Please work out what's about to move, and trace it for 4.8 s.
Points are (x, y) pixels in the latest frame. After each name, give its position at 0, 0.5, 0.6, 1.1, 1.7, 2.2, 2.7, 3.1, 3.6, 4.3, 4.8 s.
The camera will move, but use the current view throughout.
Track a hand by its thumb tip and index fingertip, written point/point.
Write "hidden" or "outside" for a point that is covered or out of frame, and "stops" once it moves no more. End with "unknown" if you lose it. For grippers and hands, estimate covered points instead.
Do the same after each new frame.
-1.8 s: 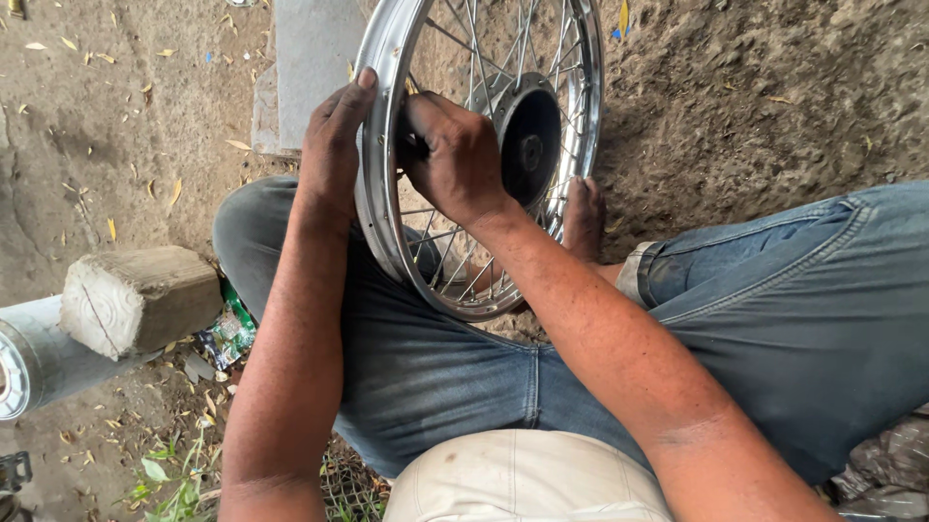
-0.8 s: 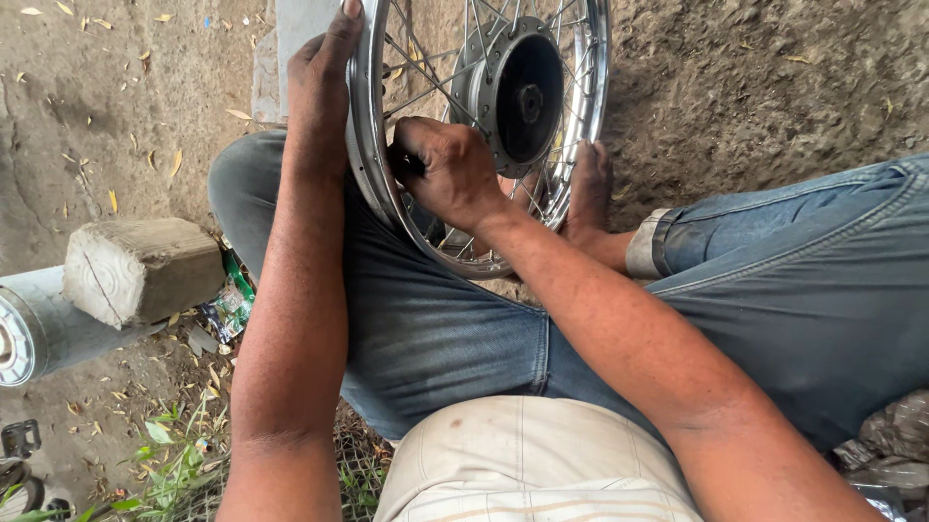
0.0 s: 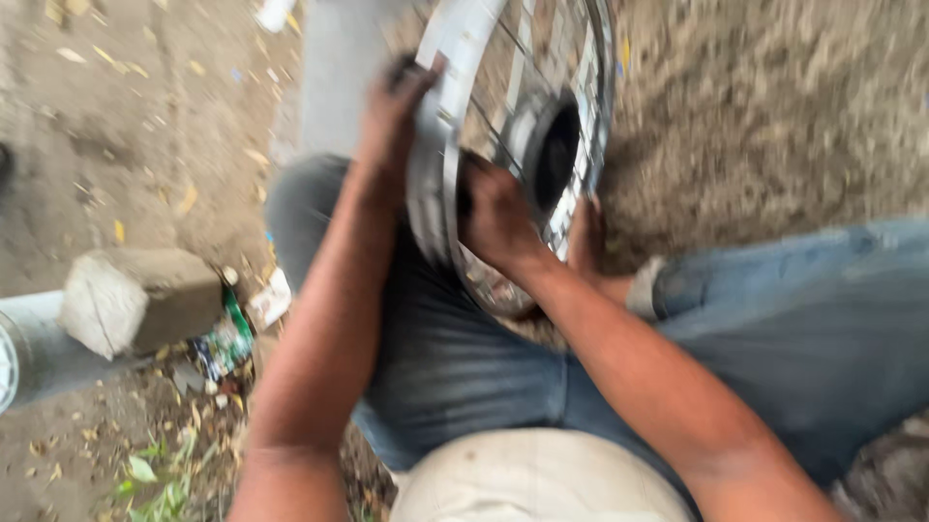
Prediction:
chrome spoked motorcycle wheel: (511, 138) (528, 161) (517, 164) (507, 138) (514, 146) (510, 144) (508, 147) (509, 143) (515, 140) (523, 135) (530, 156)
left hand: (432, 70)/(426, 63) (505, 85)/(502, 51) (473, 86)/(479, 74) (402, 76)/(421, 82) (412, 74)/(432, 72) (410, 67)/(433, 84) (411, 72)/(434, 86) (409, 72)/(438, 97) (405, 70)/(432, 86) (430, 63)/(451, 66) (497, 111)/(505, 94)
right hand: (454, 194)/(450, 168) (540, 102)/(513, 101) (491, 122)/(481, 111) (468, 99)/(469, 99) (433, 113)/(432, 102) (430, 153)/(428, 149) (461, 161)/(448, 156) (457, 138)/(449, 125) (443, 183)/(437, 177) (463, 155)/(460, 144) (542, 79)/(520, 73)

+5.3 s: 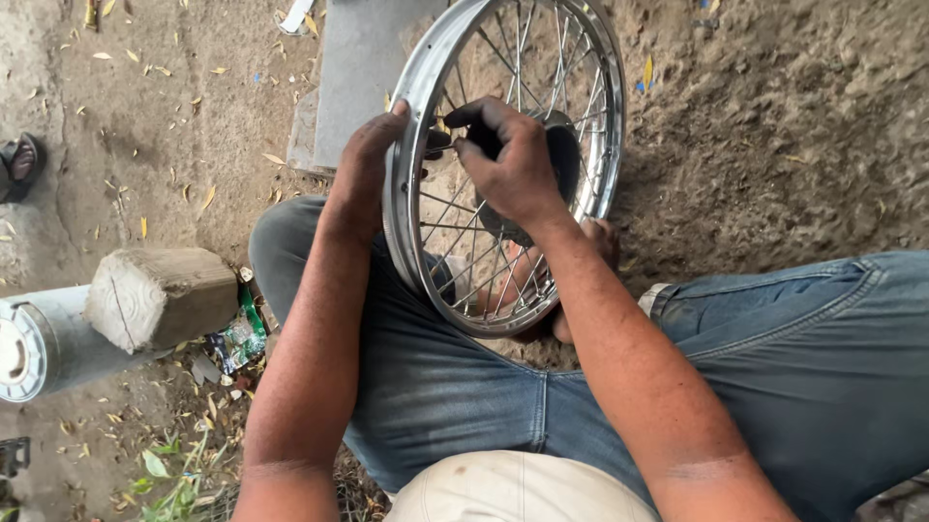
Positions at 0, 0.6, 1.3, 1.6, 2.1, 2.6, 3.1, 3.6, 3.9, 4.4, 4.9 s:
chrome spoked motorcycle wheel: (508, 162) (511, 163) (512, 167) (507, 164) (510, 163) (515, 163) (539, 186) (524, 204) (505, 180) (511, 172) (513, 176)
left hand: (396, 110)/(427, 127) (409, 108)/(432, 126) (412, 110)/(435, 125) (402, 103)/(429, 121) (398, 94)/(424, 127) (398, 98)/(438, 121) (422, 70)/(500, 51) (488, 136)/(480, 93) (425, 123)/(439, 134) (420, 114)/(438, 136) (427, 118)/(442, 141)
right hand: (460, 145)/(458, 136) (430, 154)/(446, 146) (427, 157)/(428, 148) (436, 150)/(441, 137) (436, 184)/(436, 181) (440, 182)/(437, 182) (555, 108)/(531, 101) (503, 122)/(498, 105) (495, 133)/(504, 130) (442, 164)/(439, 153) (443, 149)/(456, 146)

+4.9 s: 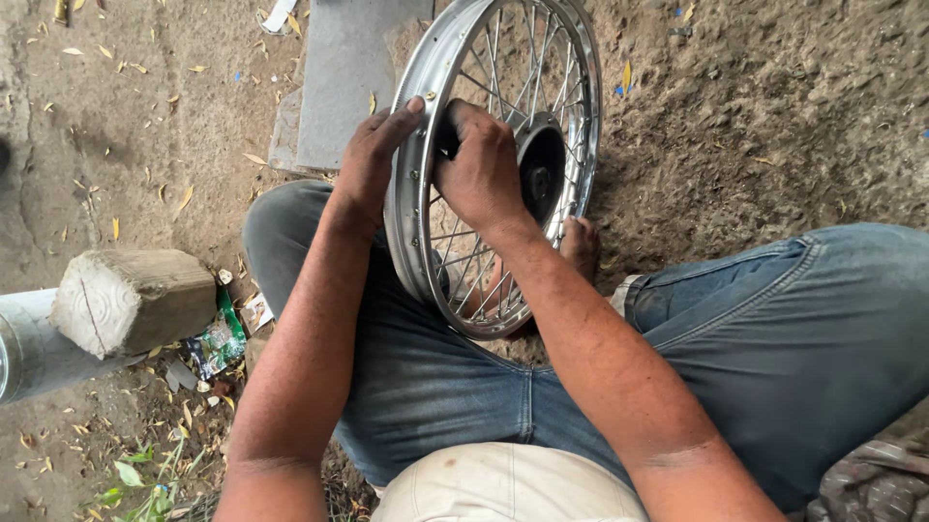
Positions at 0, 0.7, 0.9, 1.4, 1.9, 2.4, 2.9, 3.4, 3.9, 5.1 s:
left hand: (411, 105)/(426, 130) (403, 101)/(424, 130) (405, 105)/(424, 130) (405, 101)/(424, 125) (453, 96)/(475, 90) (489, 121)/(499, 99) (421, 108)/(437, 100) (415, 99)/(427, 89) (415, 98)/(431, 102) (408, 96)/(425, 103)
right hand: (427, 138)/(439, 135) (444, 171)/(446, 168) (438, 170)/(436, 177) (427, 168)/(429, 157) (471, 158)/(466, 134) (536, 86)/(512, 88) (463, 125)/(461, 106) (448, 143)/(442, 119) (432, 136)/(443, 127) (419, 175)/(430, 175)

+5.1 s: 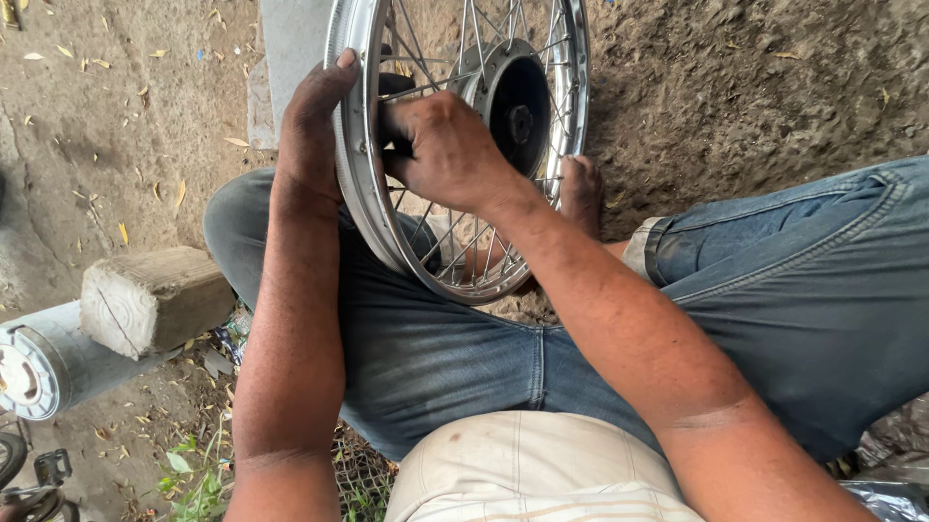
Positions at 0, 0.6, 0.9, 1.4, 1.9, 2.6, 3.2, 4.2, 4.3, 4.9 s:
chrome spoked motorcycle wheel: (464, 119) (461, 116) (462, 118) (480, 132) (455, 128) (443, 115) (471, 121) (466, 120) (468, 119) (450, 111)
left hand: (340, 65)/(366, 70) (347, 56)/(374, 61) (397, 37)/(419, 27) (473, 66)/(461, 9) (434, 72)/(445, 62) (338, 78)/(350, 75) (338, 67)/(374, 81) (341, 61)/(369, 82) (342, 63)/(369, 85) (346, 45)/(373, 53)
right hand: (373, 156)/(386, 153) (431, 172)/(428, 176) (437, 170)/(426, 144) (504, 72)/(472, 75) (415, 76)/(426, 69) (416, 88)/(414, 76) (376, 104)/(374, 114) (375, 142)/(383, 137) (376, 144)/(377, 137) (403, 165)/(404, 143)

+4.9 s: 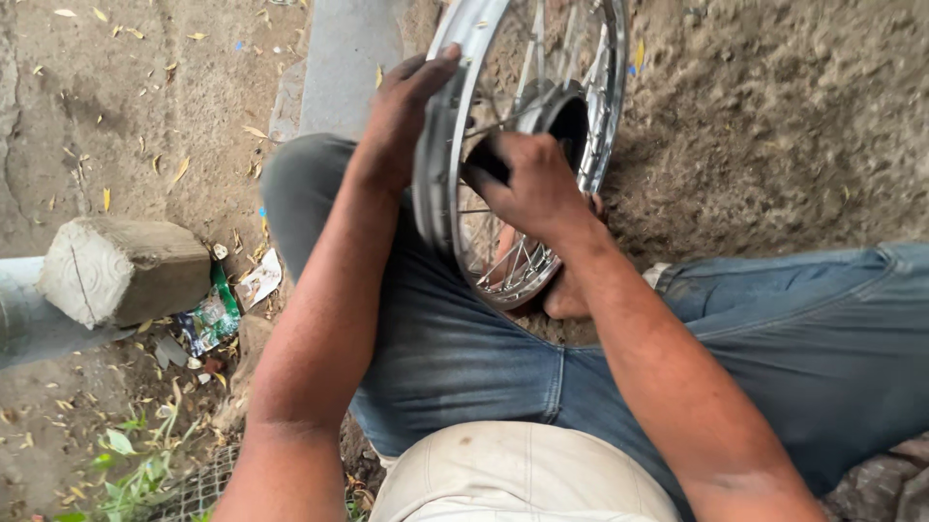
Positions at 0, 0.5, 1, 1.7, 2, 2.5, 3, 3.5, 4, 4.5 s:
chrome spoked motorcycle wheel: (523, 133) (543, 149) (523, 146) (520, 126) (525, 124) (537, 134) (534, 133) (528, 133) (528, 133) (536, 138)
left hand: (447, 59)/(460, 70) (539, 91)/(521, 27) (456, 66)/(467, 76) (431, 46)/(443, 72) (430, 39)/(448, 65) (445, 45)/(463, 72) (442, 44)/(456, 73) (436, 47)/(452, 71) (432, 53)/(450, 66) (440, 54)/(452, 70)
right hand: (470, 172)/(475, 153) (527, 148)/(530, 150) (474, 124)/(469, 115) (517, 65)/(515, 63) (500, 75)/(497, 76) (466, 94)/(466, 82) (473, 101)/(477, 93) (455, 136)/(458, 115) (480, 130)/(481, 117) (460, 142)/(451, 140)

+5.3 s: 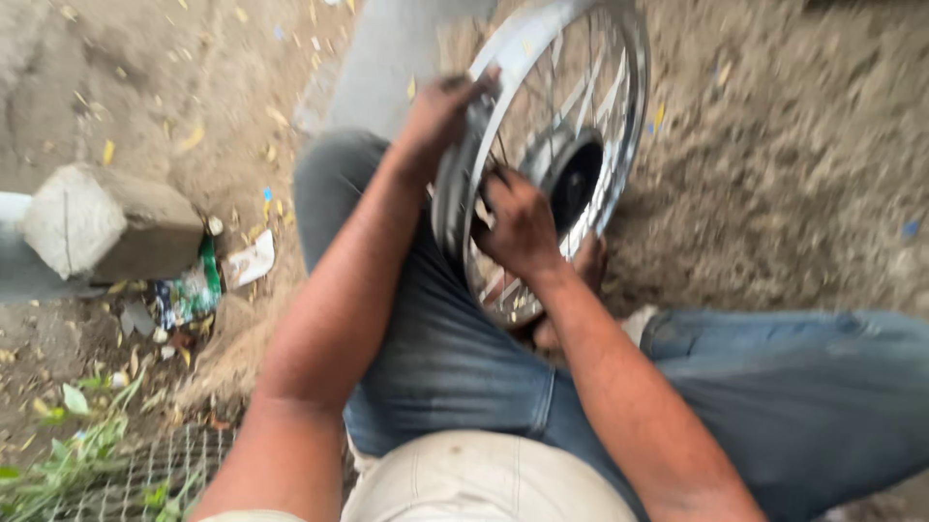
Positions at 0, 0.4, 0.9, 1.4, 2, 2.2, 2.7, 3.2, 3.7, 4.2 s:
chrome spoked motorcycle wheel: (540, 162) (530, 174) (531, 177) (536, 181) (546, 165) (549, 166) (553, 163) (546, 172) (576, 189) (526, 174)
left hand: (483, 97)/(504, 75) (537, 107)/(523, 59) (514, 97)/(520, 105) (501, 103)/(510, 114) (479, 85)/(486, 108) (481, 85)/(488, 107) (483, 82)/(492, 103) (501, 83)/(515, 81) (588, 134)/(591, 100) (468, 100)/(475, 108)
right hand: (478, 211)/(480, 189) (504, 175)/(506, 153) (517, 132)/(517, 134) (501, 124)/(504, 123) (538, 111)/(539, 107) (537, 115)/(541, 112) (473, 158)/(481, 169) (503, 209)/(498, 183) (538, 140)/(545, 124) (533, 134)/(527, 119)

